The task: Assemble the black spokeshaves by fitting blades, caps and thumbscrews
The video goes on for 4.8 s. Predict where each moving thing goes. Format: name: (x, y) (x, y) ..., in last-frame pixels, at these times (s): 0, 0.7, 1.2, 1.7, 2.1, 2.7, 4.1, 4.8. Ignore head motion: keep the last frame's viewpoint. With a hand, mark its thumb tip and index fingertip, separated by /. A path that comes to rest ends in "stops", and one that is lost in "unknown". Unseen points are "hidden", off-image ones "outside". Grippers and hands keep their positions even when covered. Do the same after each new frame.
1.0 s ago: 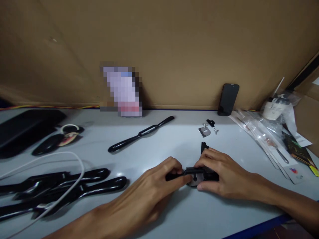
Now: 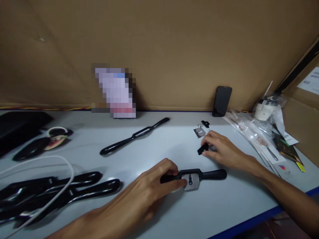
black blade cap: (203, 149) (187, 185) (189, 179) (190, 180) (192, 181) (191, 183) (190, 184) (189, 179)
silver thumbscrew: (211, 132) (211, 132) (211, 132) (211, 132) (211, 132) (211, 132) (188, 180) hidden
left hand: (154, 192)/(188, 185) (161, 184)/(186, 183) (153, 192)/(185, 186) (152, 194)/(188, 183) (152, 192)/(188, 184) (155, 186)/(189, 184) (155, 194)/(188, 185) (174, 184)/(187, 170)
right hand: (203, 152)/(199, 149) (204, 140)/(201, 144) (192, 191)/(187, 172) (191, 193)/(190, 178) (191, 195)/(189, 176) (213, 130)/(210, 128) (189, 176)/(189, 184) (192, 174)/(187, 179)

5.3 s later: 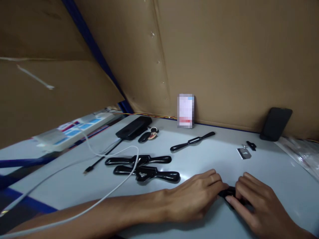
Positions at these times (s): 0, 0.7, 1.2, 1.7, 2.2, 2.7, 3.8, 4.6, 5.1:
left hand: (214, 199)/(230, 190) (214, 192)/(235, 193) (212, 190)/(233, 193) (204, 192)/(229, 204) (204, 192)/(230, 204) (213, 190)/(227, 199) (209, 191)/(231, 200) (205, 193)/(234, 205) (206, 191)/(235, 203)
right hand: (230, 193)/(236, 205) (242, 187)/(233, 191) (244, 195)/(237, 198) unknown

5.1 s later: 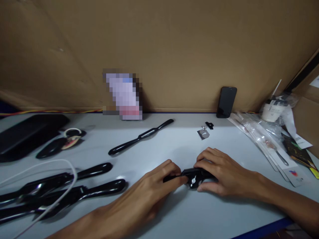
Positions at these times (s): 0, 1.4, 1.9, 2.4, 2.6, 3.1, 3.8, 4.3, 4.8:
black spokeshave: (193, 175) (191, 175) (192, 176) (190, 175) (192, 176) (189, 176) (189, 177) (180, 159) (178, 152)
black blade cap: (194, 182) (193, 183) (194, 183) (193, 184) (194, 183) (192, 184) (192, 184) (180, 161) (175, 153)
silver thumbscrew: (193, 181) (193, 182) (193, 181) (193, 181) (193, 181) (189, 185) (194, 182) (181, 161) (173, 152)
left hand: (165, 183)/(194, 183) (172, 180)/(187, 179) (171, 180)/(186, 179) (172, 181)/(186, 181) (171, 181)/(186, 180) (171, 182)/(186, 180) (173, 180)/(187, 182) (158, 164)/(175, 150) (167, 150)/(159, 131)
right hand: (196, 192)/(195, 176) (195, 172)/(197, 183) (205, 161)/(206, 178) (199, 185)/(185, 182) (205, 169)/(194, 173) (198, 180)/(189, 186) (199, 180)/(188, 180) (216, 129)/(212, 128) (207, 138)/(204, 132)

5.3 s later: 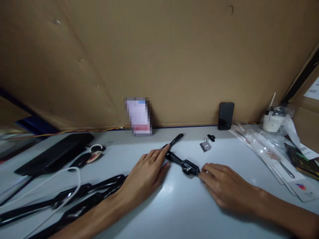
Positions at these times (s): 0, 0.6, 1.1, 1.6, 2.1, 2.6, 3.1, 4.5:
black spokeshave: (188, 167) (158, 169) (170, 179) (168, 184) (145, 162) (140, 160) stops
black spokeshave: (162, 149) (173, 153) (171, 152) (187, 156) (207, 168) (188, 183) (193, 185) (198, 188)
black blade cap: (187, 169) (178, 175) (168, 182) (166, 187) (155, 173) (143, 159) stops
silver thumbscrew: (187, 169) (178, 175) (167, 182) (157, 173) (150, 166) (142, 158) stops
slotted steel blade: (205, 146) (205, 146) (205, 146) (205, 146) (205, 146) (205, 146) (207, 158) (197, 186)
left hand: (168, 162)/(170, 146) (178, 180)/(182, 152) outside/(208, 216) outside/(207, 212) (166, 153)/(168, 151) (180, 199)/(192, 195) (173, 188)/(187, 190) (180, 200)/(192, 199)
right hand: (209, 183)/(202, 185) (204, 171)/(192, 162) (198, 173)/(193, 154) (200, 164)/(201, 162) (227, 174)/(214, 176) (209, 151)/(204, 148) (212, 161)/(206, 151) (202, 178)/(197, 181)

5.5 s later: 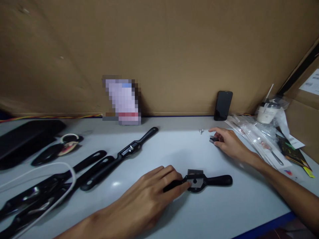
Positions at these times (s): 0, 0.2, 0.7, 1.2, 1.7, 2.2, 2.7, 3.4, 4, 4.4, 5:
black spokeshave: (196, 182) (196, 182) (196, 182) (196, 180) (195, 182) (195, 181) (195, 180) (193, 182) (189, 180) stops
slotted steel blade: (195, 179) (195, 180) (192, 173) (190, 174) hidden hidden hidden hidden hidden hidden hidden
black blade cap: (213, 139) (211, 144) (197, 181) (197, 184) (197, 186) (197, 184) (196, 188) (195, 187) (192, 187) (189, 185) (189, 185)
silver thumbscrew: (202, 131) (202, 131) (202, 131) (202, 131) (202, 131) (202, 131) (202, 129) (195, 180) hidden hidden hidden
left hand: (163, 189)/(192, 183) (164, 192)/(193, 188) (163, 191)/(190, 189) (165, 187)/(192, 185) (172, 188)/(191, 188) (172, 188)/(191, 188) (162, 190)/(191, 187) (171, 191)/(191, 189) (168, 190)/(192, 188) (174, 186)/(184, 185) (174, 184)/(182, 186)
right hand: (216, 141)/(208, 135) (212, 145)/(207, 142) (199, 178)/(200, 178) (200, 194)/(191, 180) (199, 198)/(191, 183) (200, 197)/(188, 182) (201, 130)/(200, 129) (197, 181)/(192, 188) (197, 183)/(197, 196) (199, 187)/(191, 196) (200, 183)/(193, 195)

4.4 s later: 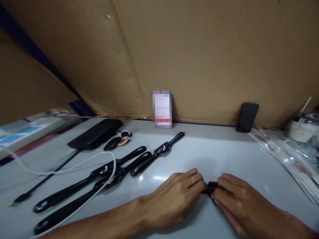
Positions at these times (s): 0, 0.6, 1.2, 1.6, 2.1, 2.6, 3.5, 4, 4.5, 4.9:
right hand: (221, 199)/(212, 206) (221, 195)/(214, 206) (219, 191)/(214, 198) (217, 190)/(217, 196) (220, 191)/(216, 200) (227, 194)/(214, 201) (215, 188)/(219, 196) (217, 184)/(212, 190) (216, 192)/(207, 194) (224, 182)/(212, 185)

